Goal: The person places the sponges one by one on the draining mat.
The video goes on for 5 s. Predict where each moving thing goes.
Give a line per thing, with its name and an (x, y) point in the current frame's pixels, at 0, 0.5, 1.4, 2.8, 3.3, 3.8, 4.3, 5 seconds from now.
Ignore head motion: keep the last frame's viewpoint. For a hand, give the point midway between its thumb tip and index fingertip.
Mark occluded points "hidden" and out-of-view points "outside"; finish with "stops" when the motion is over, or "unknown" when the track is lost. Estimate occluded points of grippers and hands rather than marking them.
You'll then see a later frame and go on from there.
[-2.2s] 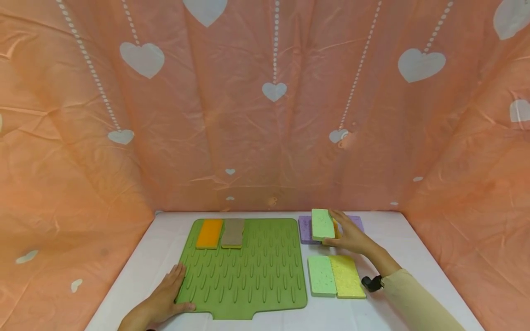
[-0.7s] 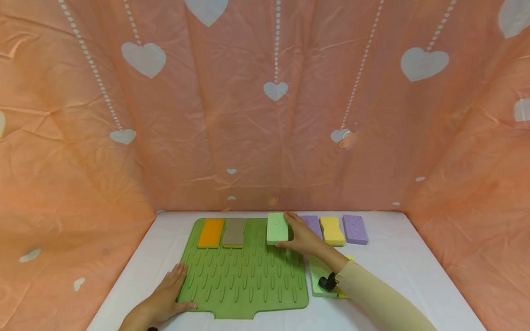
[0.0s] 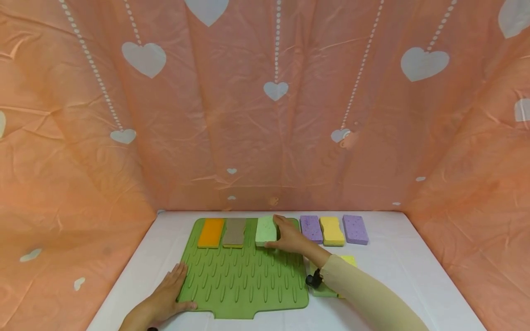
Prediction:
right hand: (266, 230) (259, 231) (259, 233) (292, 222) (310, 225) (328, 227) (340, 230) (349, 226)

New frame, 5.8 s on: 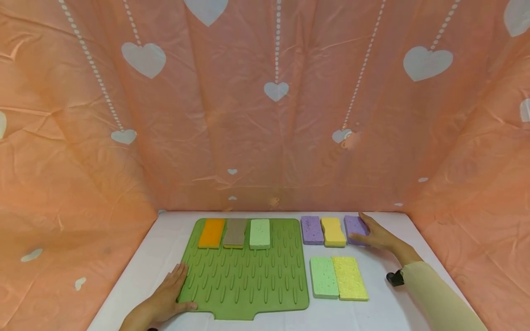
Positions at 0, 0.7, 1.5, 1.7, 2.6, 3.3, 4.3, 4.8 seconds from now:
purple sponge: (356, 229) (357, 230) (357, 231) (357, 232) (357, 229) (345, 225) (323, 226) (311, 226)
right hand: (352, 225) (354, 232) (355, 234) (356, 234) (357, 230) (345, 227) (322, 227) (310, 228)

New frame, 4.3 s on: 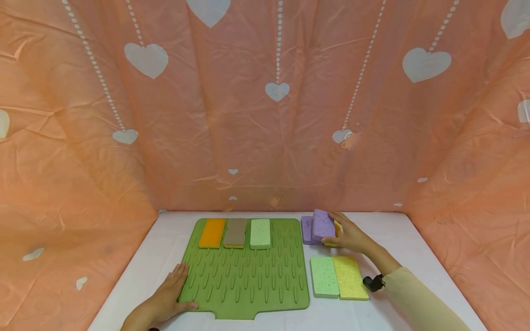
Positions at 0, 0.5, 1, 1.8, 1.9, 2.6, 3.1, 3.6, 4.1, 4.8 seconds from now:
purple sponge: (324, 225) (312, 226) (299, 228) (289, 232) stops
right hand: (323, 227) (310, 227) (298, 228) (287, 231) unknown

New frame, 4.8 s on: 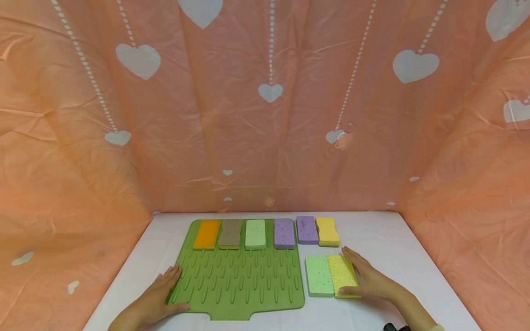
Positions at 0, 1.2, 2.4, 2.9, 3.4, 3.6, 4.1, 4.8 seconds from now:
large yellow sponge: (344, 276) (343, 275) (329, 258) (309, 256) (286, 253) (277, 254) (260, 255) (234, 259)
right hand: (338, 269) (342, 277) (330, 261) (309, 258) (286, 256) (277, 256) (260, 256) (235, 259)

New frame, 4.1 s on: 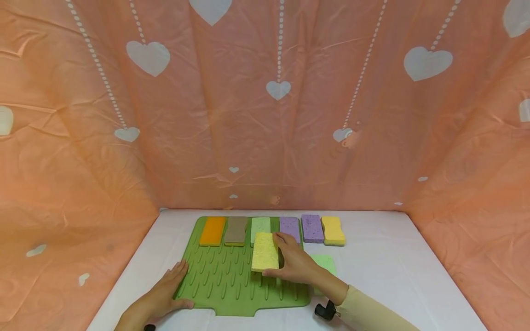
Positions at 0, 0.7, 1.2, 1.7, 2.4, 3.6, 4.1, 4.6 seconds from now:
large yellow sponge: (265, 252) (239, 255) (226, 261) (214, 266) (207, 267) stops
right hand: (265, 253) (240, 256) (225, 262) (214, 265) (207, 266) (205, 265) (218, 261) (242, 258)

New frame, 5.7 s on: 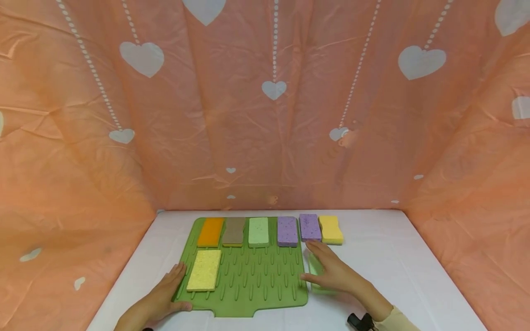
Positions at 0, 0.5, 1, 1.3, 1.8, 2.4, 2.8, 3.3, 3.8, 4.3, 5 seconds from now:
light green sponge: (318, 273) (318, 273) (318, 273) (318, 273) (322, 273) (320, 270) (309, 267) (295, 266) (276, 265) (260, 266) (242, 267)
right hand: (301, 260) (317, 266) (322, 272) (323, 274) (323, 274) (322, 269) (311, 267) (296, 267) (277, 266) (261, 265) (243, 266)

